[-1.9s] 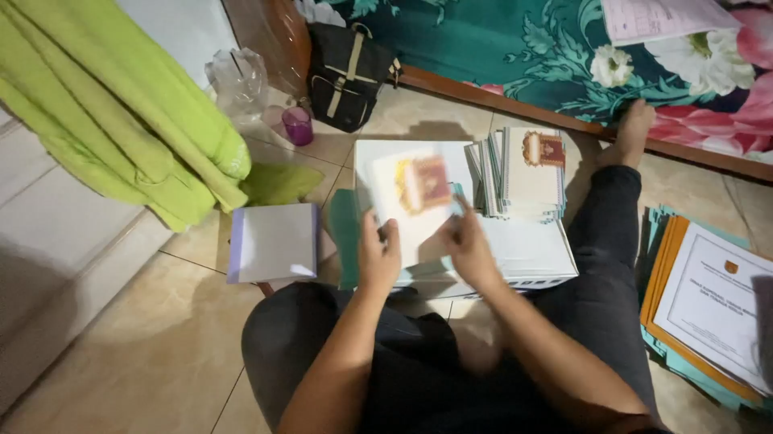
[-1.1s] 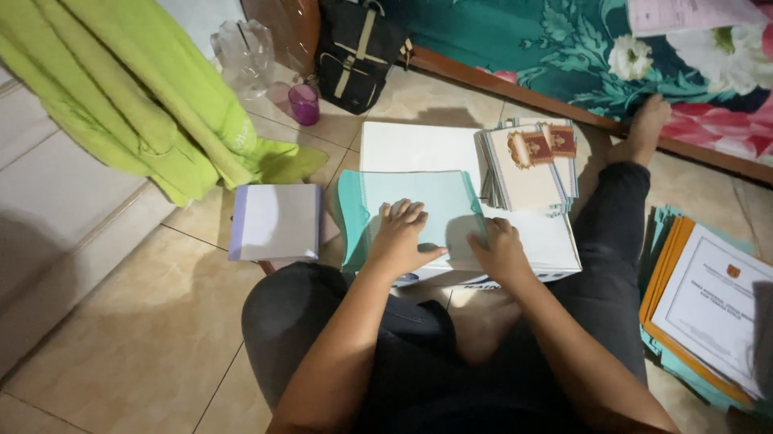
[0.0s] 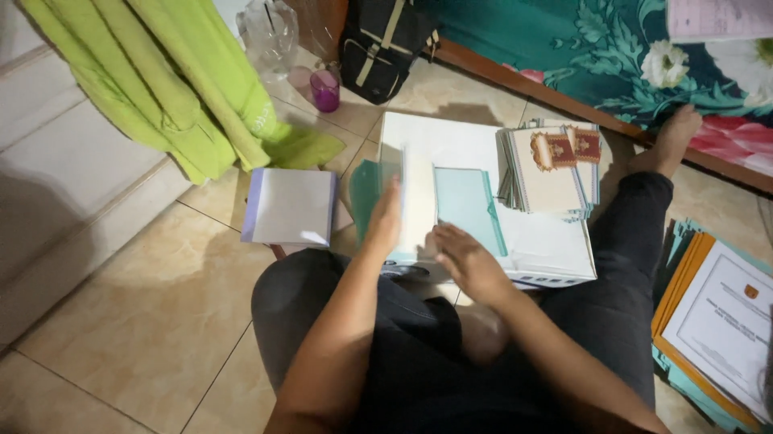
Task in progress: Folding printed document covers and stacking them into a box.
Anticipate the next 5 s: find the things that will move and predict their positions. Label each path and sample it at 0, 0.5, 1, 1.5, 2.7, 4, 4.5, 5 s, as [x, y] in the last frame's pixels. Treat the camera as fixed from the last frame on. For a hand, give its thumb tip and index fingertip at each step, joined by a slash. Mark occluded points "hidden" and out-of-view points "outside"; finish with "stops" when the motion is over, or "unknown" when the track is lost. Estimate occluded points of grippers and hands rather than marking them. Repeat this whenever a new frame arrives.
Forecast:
folding cover, cream with maroon emblem and teal inside: [413, 205] [408, 213] [405, 211] [438, 218] [410, 221] [539, 165] stops
left hand: [396, 183]/[402, 181] [414, 222]/[413, 200] [452, 269]/[445, 230] [465, 242]/[467, 231] [415, 229]/[411, 200] [462, 246]/[451, 214] [441, 235]/[439, 216] [433, 219]/[437, 209]
right hand: [438, 253]/[432, 236] [420, 197]/[420, 173] [470, 240]/[467, 221] [469, 204]/[474, 206] [425, 206]/[418, 179] [536, 195]/[561, 190] [494, 240]/[496, 217] [483, 226]/[477, 229]

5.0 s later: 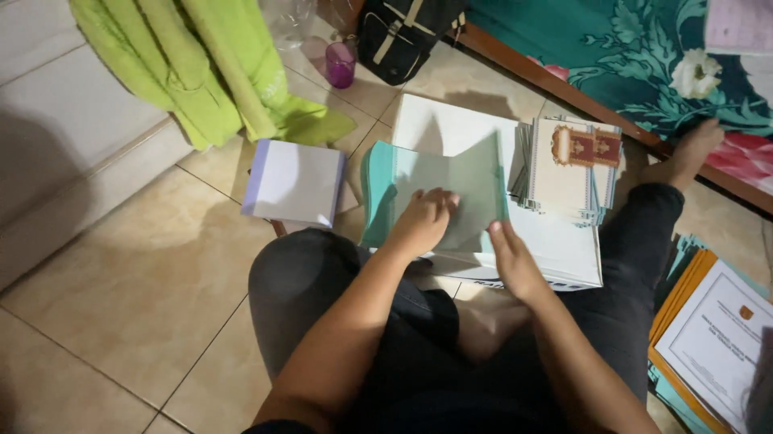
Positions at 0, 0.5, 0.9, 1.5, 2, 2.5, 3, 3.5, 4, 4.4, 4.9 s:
folding cover, cream with maroon emblem and teal inside: [447, 199] [416, 199] [418, 201] [434, 210] [457, 198] [391, 204] [398, 206] [404, 199] [512, 182] [570, 173] [570, 173]
left hand: [448, 210]/[452, 201] [423, 208]/[430, 183] [429, 207]/[426, 180] [482, 241]/[471, 212] [437, 237]/[429, 210] [363, 166]/[358, 124] [404, 210]/[402, 182] [384, 185]/[369, 170] [458, 211]/[459, 192] [462, 237]/[450, 205] [451, 232]/[450, 206]
right hand: [499, 224]/[489, 226] [430, 227]/[433, 206] [437, 247]/[440, 217] [476, 214]/[463, 220] [483, 208]/[483, 197] [414, 253]/[417, 221] [411, 185]/[414, 159] [422, 267]/[426, 231] [512, 208]/[524, 197] [563, 192]/[602, 171] [489, 236]/[499, 214]

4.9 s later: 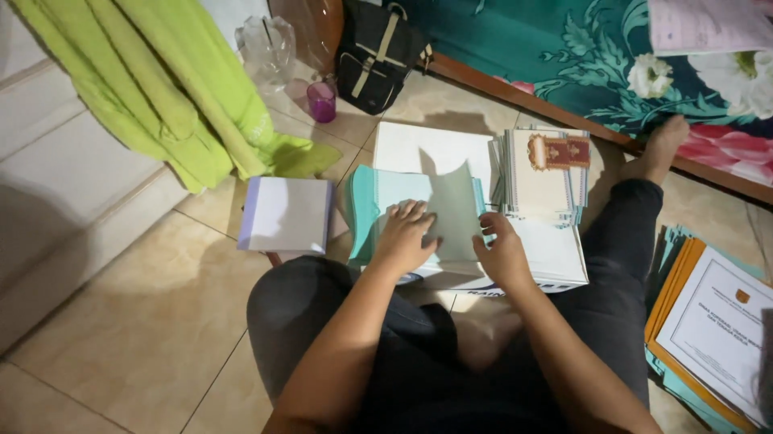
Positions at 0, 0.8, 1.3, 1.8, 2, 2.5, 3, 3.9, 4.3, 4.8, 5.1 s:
folding cover, cream with maroon emblem and teal inside: [429, 215] [405, 220] [419, 220] [413, 214] [414, 214] [433, 207] [438, 203] [401, 216] [400, 218] [380, 210] [424, 183]
left hand: [439, 242]/[435, 216] [403, 226]/[405, 208] [387, 215]/[362, 190] [377, 218]/[358, 199] [382, 219]/[356, 200] [397, 213]/[395, 209] [426, 238]/[420, 229] [405, 220]/[402, 197] [386, 215]/[367, 195] [360, 218]/[340, 206] [386, 205]/[378, 197]
right hand: [476, 241]/[483, 218] [408, 197]/[419, 172] [436, 251]/[442, 235] [424, 250]/[427, 232] [419, 239]/[422, 229] [450, 219]/[447, 211] [463, 223]/[473, 204] [409, 206]/[417, 179] [425, 250]/[425, 233] [401, 256]/[396, 231] [421, 242]/[440, 208]

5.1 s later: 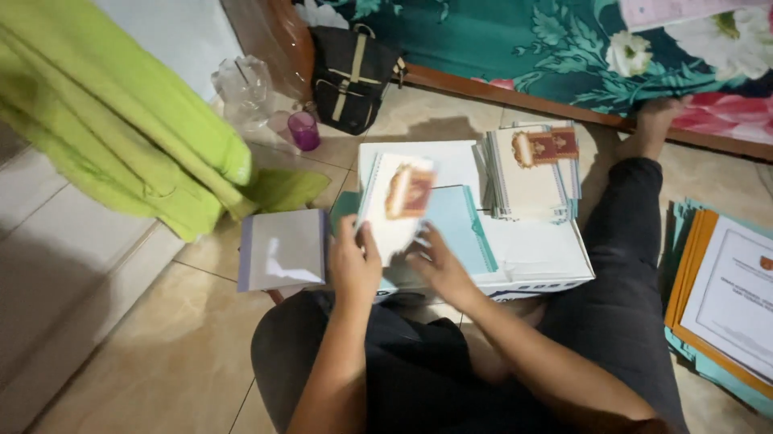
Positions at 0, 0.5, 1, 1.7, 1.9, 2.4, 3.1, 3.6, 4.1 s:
folding cover, cream with maroon emblem and teal inside: [394, 205] [538, 165] stops
folding cover, cream with maroon emblem and teal inside: hidden [412, 234] [412, 234] [413, 231] [415, 229] [384, 229] [394, 235] [404, 226] [424, 233]
left hand: [368, 228]/[360, 221] [438, 258]/[434, 238] [429, 259]/[424, 242] [430, 261]/[424, 249] [417, 236]/[420, 250] [402, 236]/[395, 214] [378, 233]/[361, 210] [371, 222]/[373, 216] [417, 255]/[416, 241]
right hand: [407, 260]/[425, 222] [551, 173]/[568, 160] [470, 254]/[490, 241] [508, 217]/[484, 220] [485, 225]/[436, 228] [409, 266]/[408, 244] [434, 262]/[438, 238] [421, 240]/[440, 205] [444, 221]/[444, 233]

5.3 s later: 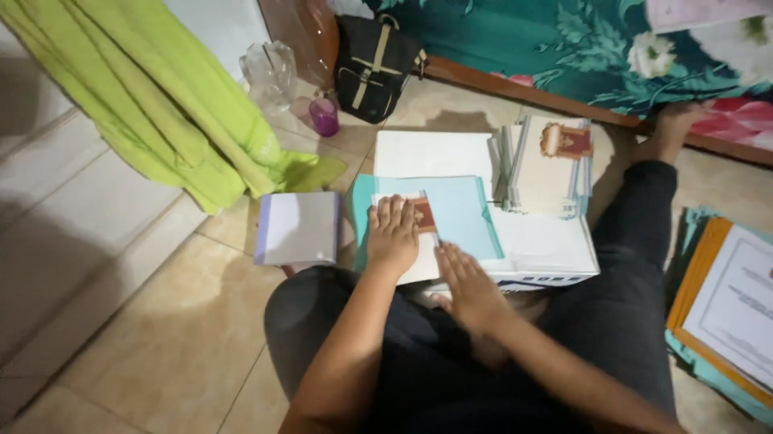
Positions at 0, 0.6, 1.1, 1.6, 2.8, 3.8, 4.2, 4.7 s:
folding cover, cream with maroon emblem and teal inside: [406, 236] [457, 218] [555, 164] [563, 160] stops
folding cover, cream with maroon emblem and teal inside: hidden hidden [428, 219] [426, 216] [437, 197] [429, 221] [420, 222] [466, 207]
left hand: [414, 226]/[409, 205] [482, 263]/[479, 226] [388, 230]/[349, 206] [384, 224]/[349, 204] [365, 202]/[362, 201] [425, 234]/[419, 214] [433, 244]/[413, 212] [417, 218]/[411, 199]
right hand: [431, 292]/[437, 248] [479, 234]/[486, 219] [562, 189]/[594, 176] [465, 240]/[484, 215] [482, 221]/[501, 201] [430, 200]/[437, 176] [455, 252]/[459, 235] [489, 206]/[494, 196]

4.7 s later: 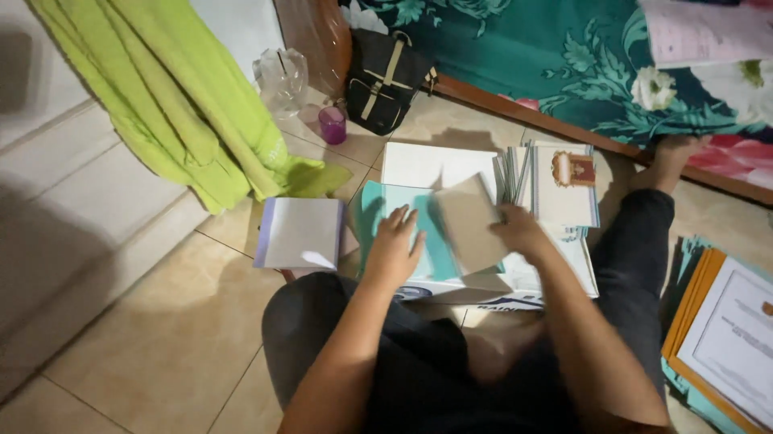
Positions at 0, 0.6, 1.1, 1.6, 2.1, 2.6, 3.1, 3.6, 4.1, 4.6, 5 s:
folding cover, cream with maroon emblem and teal inside: [469, 225] [458, 248] [451, 249] [457, 246] [511, 196] [560, 181] stops
folding cover, cream with maroon emblem and teal inside: hidden hidden hidden hidden [432, 230] [432, 230] [428, 226] [441, 206] [439, 220] [418, 227] [419, 233]
left hand: [421, 233]/[415, 214] [460, 237]/[469, 219] [464, 226]/[459, 208] [441, 268]/[435, 244] [413, 232]/[416, 213] [397, 242]/[360, 214] [383, 235]/[380, 231] [381, 221]/[377, 211] [385, 234]/[370, 212] [407, 234]/[388, 214] [435, 262]/[417, 230]
right hand: [491, 225]/[497, 216] [472, 257]/[462, 257] [482, 289]/[480, 262] [480, 271]/[492, 264] [547, 209]/[548, 204] [528, 225]/[540, 206] [461, 260]/[474, 237] [492, 239]/[515, 217] [507, 229]/[509, 215] [432, 271]/[421, 248] [453, 259]/[448, 247]

